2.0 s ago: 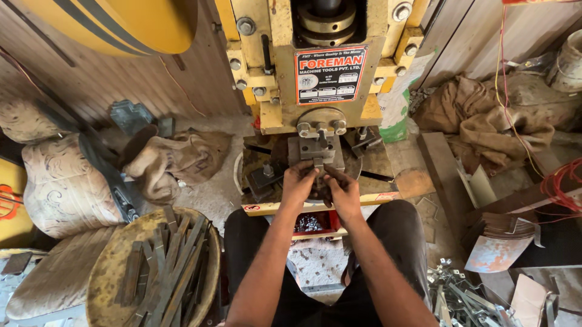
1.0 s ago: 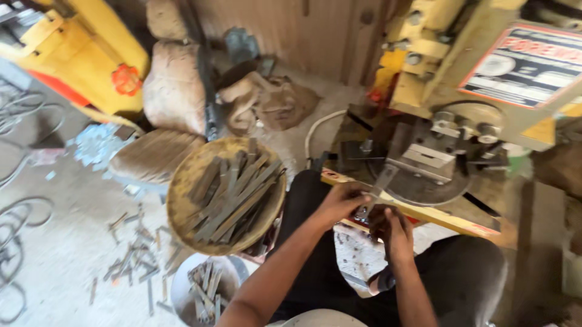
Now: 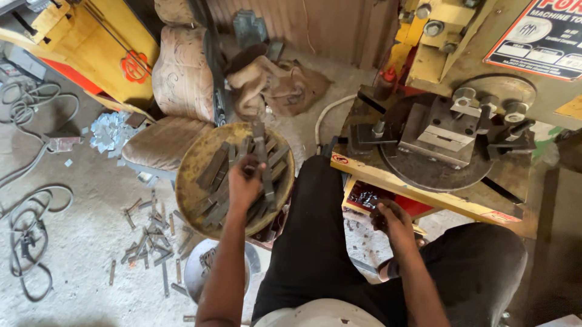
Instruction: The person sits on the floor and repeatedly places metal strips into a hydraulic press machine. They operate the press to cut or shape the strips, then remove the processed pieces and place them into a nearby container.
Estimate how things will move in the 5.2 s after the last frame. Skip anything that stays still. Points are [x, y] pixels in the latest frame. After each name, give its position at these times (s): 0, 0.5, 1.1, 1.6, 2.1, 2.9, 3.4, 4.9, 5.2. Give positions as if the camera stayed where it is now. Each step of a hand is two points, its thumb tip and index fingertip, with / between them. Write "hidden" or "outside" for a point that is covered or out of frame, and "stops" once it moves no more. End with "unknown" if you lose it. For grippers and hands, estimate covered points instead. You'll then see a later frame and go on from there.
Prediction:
flat grey metal strip: [264, 168] [276, 171] hidden hidden hidden hidden hidden hidden hidden
flat grey metal strip: hidden hidden hidden hidden [241, 170] [402, 178] [428, 198] [425, 193] [439, 234]
left hand: [263, 167]/[259, 164] [272, 166]/[267, 163] [134, 219]/[165, 206] [241, 192]/[232, 183] [254, 187]/[242, 182] [393, 197]/[396, 191] [432, 191]/[428, 185] [439, 157]/[428, 154] [451, 207]/[461, 197]
right hand: [382, 206]/[377, 203] [373, 210]/[366, 208] [364, 211]/[358, 212] [368, 208]/[363, 210] [371, 209]/[368, 208] [389, 220]/[392, 203] [418, 231]/[418, 217] [427, 219]/[433, 195] [443, 247]/[421, 229]

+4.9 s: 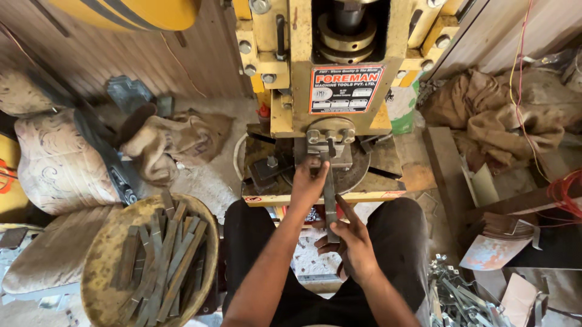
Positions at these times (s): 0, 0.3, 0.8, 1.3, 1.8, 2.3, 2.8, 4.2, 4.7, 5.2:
flat grey metal strip: [329, 198] [349, 232] [334, 188] [329, 194] [329, 193] [332, 195] [292, 237] hidden hidden hidden
flat grey metal strip: hidden hidden hidden hidden hidden hidden hidden [145, 262] [304, 225] [331, 208]
left hand: [328, 162]/[321, 161] [347, 206]/[350, 195] [335, 186]/[332, 186] [327, 160]/[325, 157] [328, 160]/[328, 157] [329, 157]/[329, 159] [295, 222]/[289, 211] [163, 259]/[155, 257] [295, 207]/[310, 204] [328, 200]/[328, 197]
right hand: [334, 224]/[335, 198] [357, 241]/[338, 231] [343, 210]/[340, 194] [332, 219]/[334, 196] [333, 218]/[335, 193] [336, 216]/[337, 191] [312, 252]/[305, 246] [317, 245]/[311, 245] [314, 247]/[311, 234] [335, 229]/[331, 218]

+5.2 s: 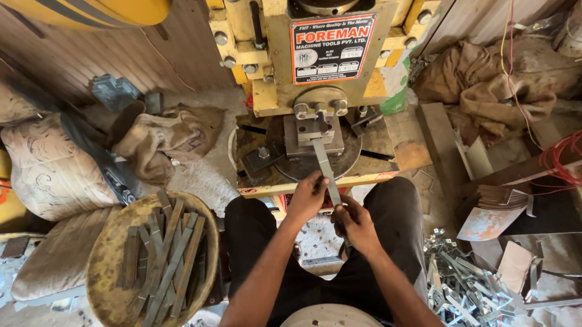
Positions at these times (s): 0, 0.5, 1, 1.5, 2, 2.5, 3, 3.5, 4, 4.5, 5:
flat grey metal strip: [332, 187] [324, 190] [323, 189] [321, 187] [321, 185] [320, 185] [322, 184] [322, 184] [322, 190] [339, 205] [324, 215]
left hand: [328, 179]/[327, 177] [321, 161]/[318, 156] [320, 161]/[316, 154] [317, 156]/[315, 158] [317, 154]/[318, 149] [316, 152]/[317, 147] [318, 151]/[317, 149] [318, 152]/[321, 150] [320, 162]/[323, 160] [301, 196]/[303, 197] [308, 193]/[303, 191]
right hand: [337, 207]/[333, 197] [328, 216]/[330, 189] [327, 215]/[328, 191] [322, 207]/[321, 184] [323, 202]/[324, 180] [321, 202]/[321, 181] [323, 201]/[321, 181] [323, 200]/[321, 181] [324, 206]/[322, 191] [352, 232]/[353, 237] [339, 235]/[331, 246]

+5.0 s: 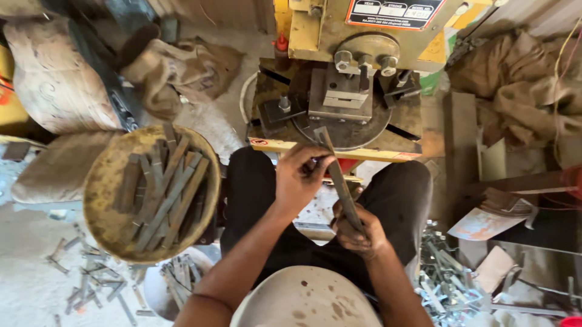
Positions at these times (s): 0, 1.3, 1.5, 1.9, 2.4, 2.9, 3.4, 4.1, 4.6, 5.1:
flat grey metal strip: [341, 183] [348, 207] [348, 209] [340, 213] [337, 217] [343, 217] [342, 168] [352, 166] [342, 153] [341, 151]
left hand: [332, 157]/[328, 153] [316, 187]/[329, 162] [317, 183]/[326, 166] [301, 193]/[313, 180] [301, 198]/[312, 187] [300, 192]/[312, 186] [338, 208]/[342, 202] [346, 144]/[347, 147] [344, 118]/[343, 114] [342, 118]/[343, 114]
right hand: [350, 206]/[339, 215] [357, 210]/[332, 214] [358, 211]/[333, 217] [352, 215]/[331, 220] [350, 219]/[328, 226] [367, 212]/[338, 212] [343, 184]/[340, 171] [357, 160]/[344, 165] [340, 172]/[343, 143] [338, 171]/[339, 144]

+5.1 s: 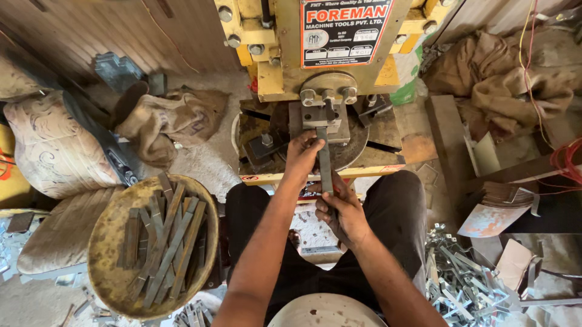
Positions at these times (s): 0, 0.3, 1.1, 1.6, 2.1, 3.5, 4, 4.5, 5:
flat grey metal strip: [326, 174] [326, 172] [327, 173] [278, 217] outside hidden hidden hidden hidden
left hand: [322, 142]/[323, 138] [322, 142]/[324, 138] [324, 140]/[327, 140] [275, 207]/[274, 200] [137, 322]/[132, 321] [335, 170]/[334, 166] [331, 137]/[329, 136] stops
right hand: [324, 195]/[322, 168] [326, 194]/[325, 166] [327, 193]/[324, 167] [307, 242]/[300, 231] [293, 234]/[286, 231] [340, 202]/[333, 200] [333, 202]/[339, 174] stops

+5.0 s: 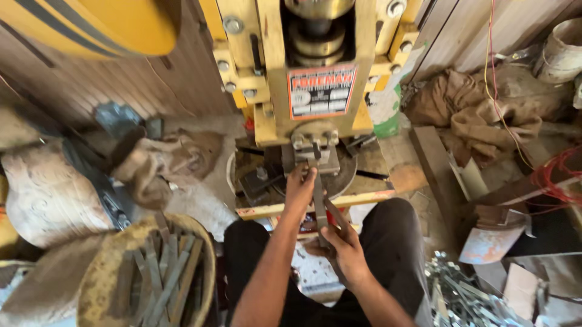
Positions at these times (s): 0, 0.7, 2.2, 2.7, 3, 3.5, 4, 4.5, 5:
flat grey metal strip: [320, 211] [360, 244] hidden hidden [307, 190] [316, 207] [315, 210] [318, 208] [315, 205]
left hand: [315, 168]/[315, 170] [341, 243]/[341, 235] unknown
right hand: [323, 228]/[326, 202] [380, 237]/[363, 257] unknown

